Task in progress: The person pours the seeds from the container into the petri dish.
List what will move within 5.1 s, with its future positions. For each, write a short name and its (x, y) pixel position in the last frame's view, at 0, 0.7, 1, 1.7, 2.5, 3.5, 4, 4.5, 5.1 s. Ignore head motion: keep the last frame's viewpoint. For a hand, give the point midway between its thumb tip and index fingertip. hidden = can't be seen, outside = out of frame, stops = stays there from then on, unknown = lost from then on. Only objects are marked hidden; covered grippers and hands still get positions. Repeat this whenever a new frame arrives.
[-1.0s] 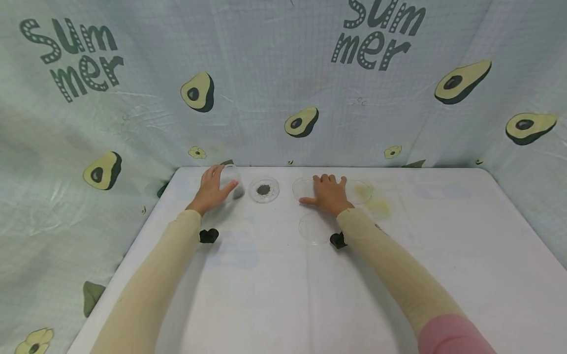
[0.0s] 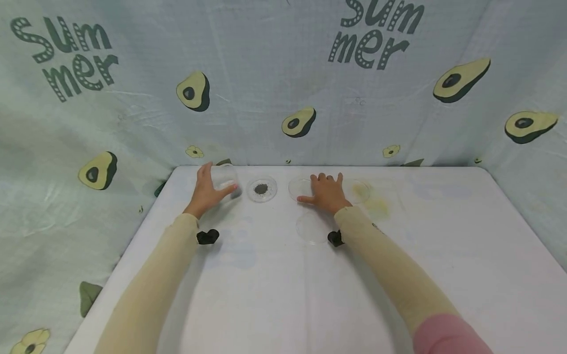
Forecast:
clear plastic seed container: (225, 182) (223, 183) (223, 181) (241, 174) (262, 172) (279, 174) (286, 173) (291, 173) (295, 175)
left hand: (220, 173) (213, 180) (215, 177) (234, 170) (255, 169) (274, 170) (280, 169) (285, 170) (289, 170)

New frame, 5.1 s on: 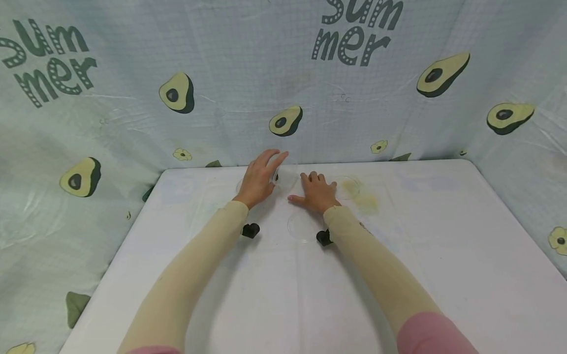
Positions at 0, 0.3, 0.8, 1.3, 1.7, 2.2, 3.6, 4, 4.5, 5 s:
clear plastic seed container: (283, 173) (285, 173) (286, 173) (287, 175) (287, 175) (288, 175) (288, 174) (287, 172) (279, 170) (267, 169)
left hand: (278, 168) (279, 167) (283, 168) (285, 168) (286, 169) (287, 170) (287, 168) (282, 165) (271, 166) (258, 166)

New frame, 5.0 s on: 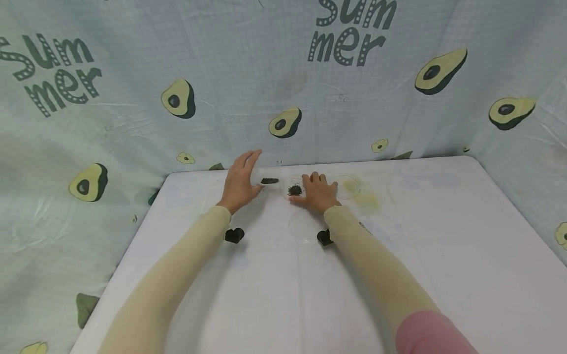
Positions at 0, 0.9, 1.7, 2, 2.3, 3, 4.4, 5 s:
clear plastic seed container: (267, 170) (244, 172) (224, 176) (219, 178) (216, 184) (218, 190) stops
left hand: (259, 168) (236, 169) (218, 174) (211, 175) (208, 179) (208, 188) (211, 181) (213, 181)
right hand: (293, 187) (293, 188) (293, 188) (292, 187) (292, 184) (294, 190) (299, 218) (303, 226)

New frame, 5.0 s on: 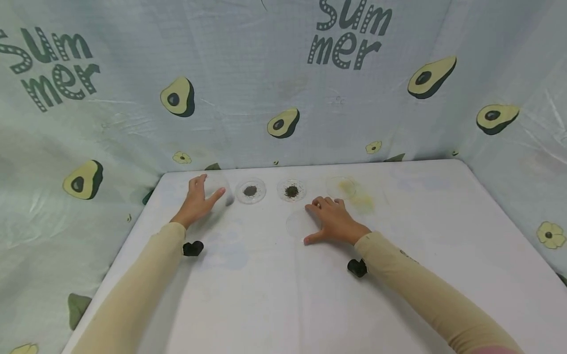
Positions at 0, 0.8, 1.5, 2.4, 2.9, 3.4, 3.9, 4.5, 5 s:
clear petri dish lid: (303, 225) (301, 223) (299, 221) (297, 212) (296, 205) (294, 202) (295, 200) (295, 198) (294, 195)
right hand: (301, 225) (300, 223) (298, 219) (296, 208) (295, 203) (294, 201) (295, 199) (294, 198) (293, 194)

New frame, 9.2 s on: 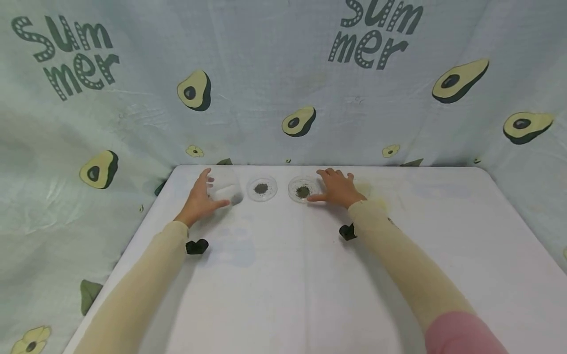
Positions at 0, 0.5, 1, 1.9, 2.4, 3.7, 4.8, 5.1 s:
clear plastic seed container: (225, 186) (224, 183) (230, 175) (257, 172) (272, 169) (314, 172) (330, 173) (333, 173)
left hand: (215, 184) (214, 180) (221, 171) (249, 167) (264, 165) (307, 167) (321, 166) (324, 167)
right hand: (309, 186) (325, 184) (344, 183) (352, 190) stops

